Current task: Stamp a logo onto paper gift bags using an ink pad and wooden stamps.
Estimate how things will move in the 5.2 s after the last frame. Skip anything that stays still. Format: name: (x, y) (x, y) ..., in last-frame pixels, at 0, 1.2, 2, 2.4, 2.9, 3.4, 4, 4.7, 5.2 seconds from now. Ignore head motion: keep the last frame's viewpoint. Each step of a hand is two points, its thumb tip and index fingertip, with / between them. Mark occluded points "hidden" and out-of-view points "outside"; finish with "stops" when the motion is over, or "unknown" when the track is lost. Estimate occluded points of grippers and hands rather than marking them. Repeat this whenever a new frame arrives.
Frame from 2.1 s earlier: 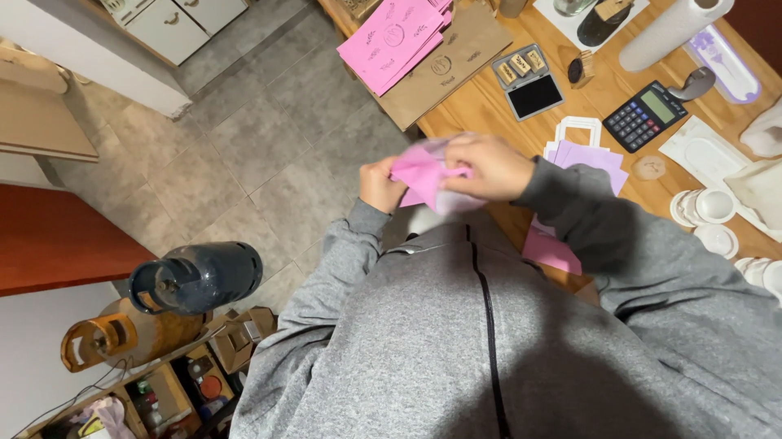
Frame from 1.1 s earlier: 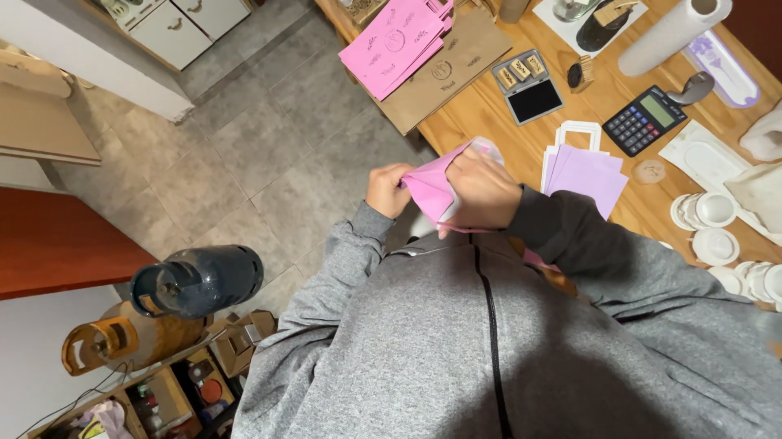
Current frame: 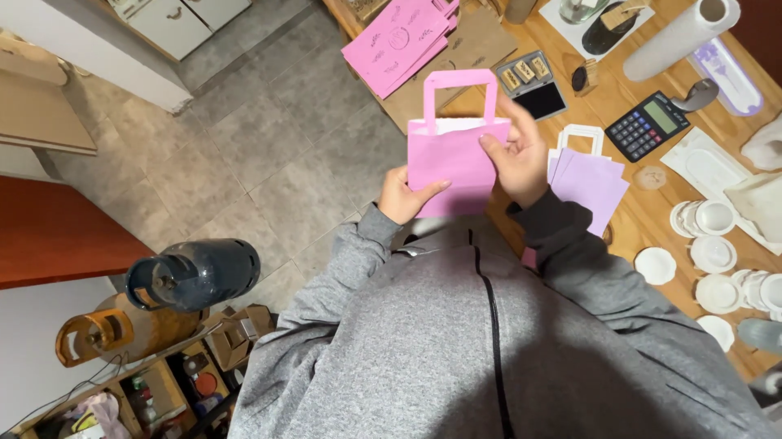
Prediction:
pink paper gift bag: (451, 166) (453, 175) (464, 154) (456, 177) (461, 174) (462, 172) (469, 178) stops
large wooden stamp with round face: (584, 77) (584, 77) (584, 77) (584, 77) (567, 68) (524, 86) (520, 108) (470, 167) (468, 177)
left hand: (448, 183)/(434, 183) (429, 166)/(427, 173) (443, 175)/(439, 170) (441, 188)/(438, 192) (446, 185)/(438, 193) (450, 184)/(437, 193) (465, 201)/(454, 149) (466, 210)/(449, 146) (463, 213)/(450, 148)
right hand: (479, 140)/(498, 104) (480, 184)/(496, 152) (498, 169)/(512, 155) (589, 100)/(597, 99) (572, 100)/(577, 97) (515, 117)/(527, 115) (511, 133)/(523, 121) (464, 184)/(475, 171) (462, 193)/(470, 183)

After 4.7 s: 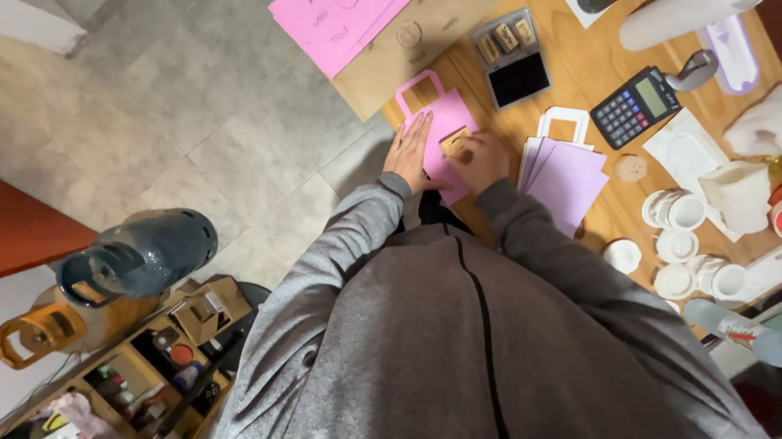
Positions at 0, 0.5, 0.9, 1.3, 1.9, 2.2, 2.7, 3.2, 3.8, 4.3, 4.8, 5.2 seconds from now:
large wooden stamp with round face: (456, 143) (451, 142) (550, 68) (584, 40) (584, 46) stops
small wooden stamp: (524, 30) (524, 30) (524, 30) (524, 30) (533, 26) (528, 68) (454, 124) (450, 124) (525, 71) (483, 152) (528, 86) (517, 34)
right hand: (447, 156)/(460, 139) (443, 159)/(452, 146) (523, 89)/(526, 85) (597, 43)/(590, 38) (532, 33)/(537, 29) (527, 77)/(527, 76) (460, 129)/(459, 129) (450, 136)/(461, 129) (526, 80)/(525, 77) (480, 158)/(485, 156) (523, 101)/(531, 100) (511, 37)/(516, 32)

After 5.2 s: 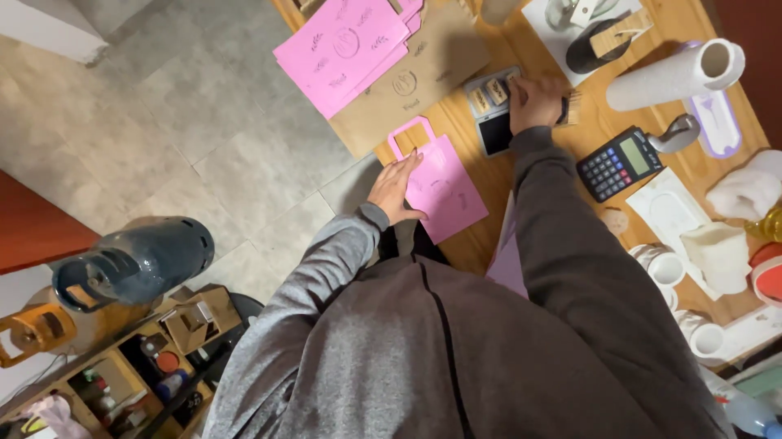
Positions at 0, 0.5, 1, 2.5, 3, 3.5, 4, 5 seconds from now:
small wooden stamp: (496, 91) (514, 128) (466, 150) (438, 207) (502, 126) (495, 78) (507, 87) (507, 87)
small wooden stamp: (480, 100) (480, 100) (480, 100) (480, 100) (480, 100) (480, 100) (506, 123) (429, 156)
right hand: (509, 88)/(514, 84) (513, 129)/(518, 121) (469, 148)/(477, 142) (440, 215)/(436, 208) (501, 131)/(502, 128) (477, 99)/(481, 90) (500, 128)/(507, 124) (426, 156)/(426, 161)

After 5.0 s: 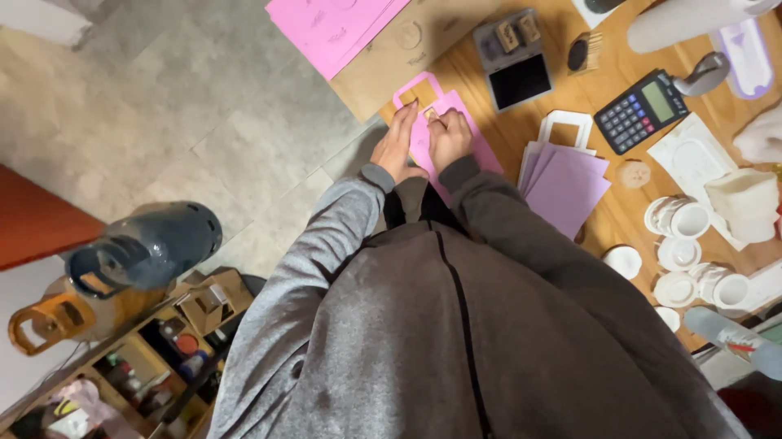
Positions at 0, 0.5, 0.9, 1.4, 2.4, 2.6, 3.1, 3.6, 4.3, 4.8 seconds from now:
pink paper gift bag: (450, 149) (450, 149) (450, 149) (450, 149) (450, 145) (448, 154) (293, 219) (333, 165) (324, 55) outside
small wooden stamp: (431, 116) (520, 71) (495, 129) (473, 170) (511, 20) stops
left hand: (427, 183)/(415, 103) (424, 175)/(415, 102) (428, 176)/(419, 99) (429, 172)/(421, 96) (428, 161)/(424, 162) (417, 162)/(418, 162) (253, 223)/(263, 201) (261, 179)/(260, 175) (267, 49)/outside (256, 52)/(245, 14)
right hand: (428, 117)/(428, 124) (521, 65)/(525, 84) (505, 128)/(503, 140) (469, 172)/(469, 173) (489, 126)/(493, 124) (486, 143)/(484, 136) (489, 157)/(484, 150) (467, 152)/(462, 144) (375, 51)/(383, 35) (390, 49)/(421, 33)

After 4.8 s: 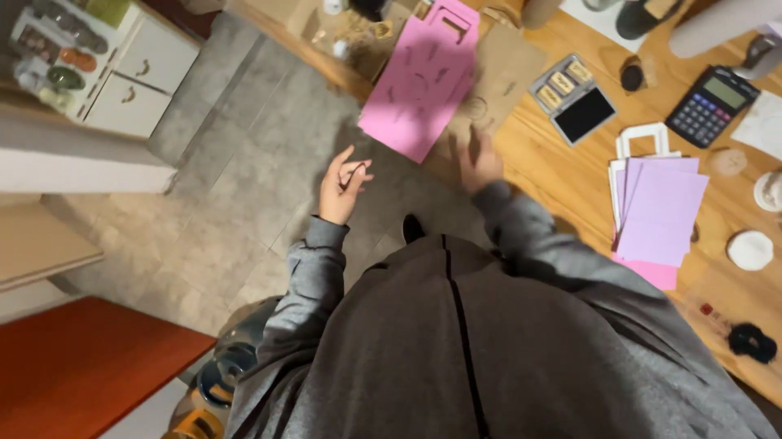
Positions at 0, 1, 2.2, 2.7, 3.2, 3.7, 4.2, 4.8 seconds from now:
lilac paper gift bag: (662, 217) (697, 234) (519, 217) (557, 224) (604, 259) (656, 346) (649, 348) (645, 348)
lilac paper gift bag: (638, 189) (638, 189) (618, 205) (715, 273) outside stops
left hand: (361, 170)/(352, 147) (573, 232)/(580, 216) (484, 222)/(488, 220) (518, 220)/(521, 229) (555, 264)/(568, 277) (575, 303)/(581, 283) (582, 300)/(583, 287) (591, 303)/(588, 290)
right hand: (457, 145)/(478, 128) (661, 256)/(739, 224) (572, 229)/(619, 168) (614, 230)/(661, 194) (584, 310)/(584, 300) (674, 332)/(717, 307) (675, 330)/(699, 312) (680, 331)/(676, 329)

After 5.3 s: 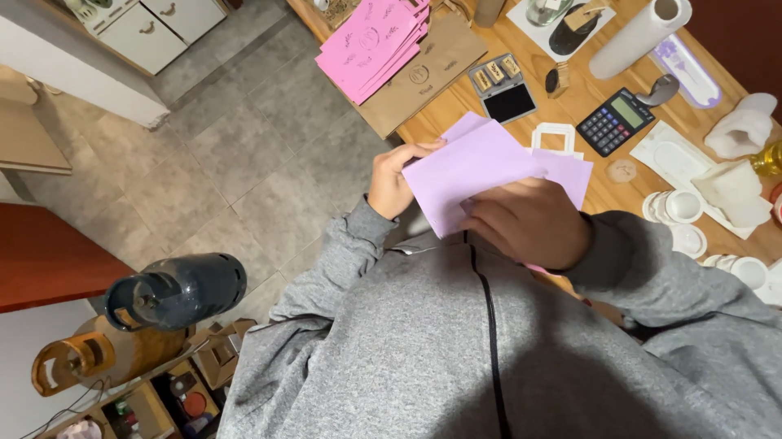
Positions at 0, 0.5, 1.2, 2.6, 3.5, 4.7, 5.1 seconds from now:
large wooden stamp with round face: (557, 79) (557, 79) (557, 79) (557, 79) (557, 79) (570, 66) (538, 49)
lilac paper gift bag: (468, 174) (466, 183) (453, 180) (446, 171) (445, 163) (455, 178) (462, 175)
left hand: (438, 163)/(436, 160) (439, 178)/(444, 169) (425, 174)/(425, 175) (426, 190)/(436, 172) (435, 128)/(430, 136) (444, 193)/(436, 199) (448, 189)/(442, 196)
right hand: (467, 211)/(478, 208) (477, 190)/(489, 181) (479, 188)/(491, 187) (538, 102)/(552, 74) (465, 169)/(471, 171) (572, 93)/(576, 95) (535, 92)/(539, 77)

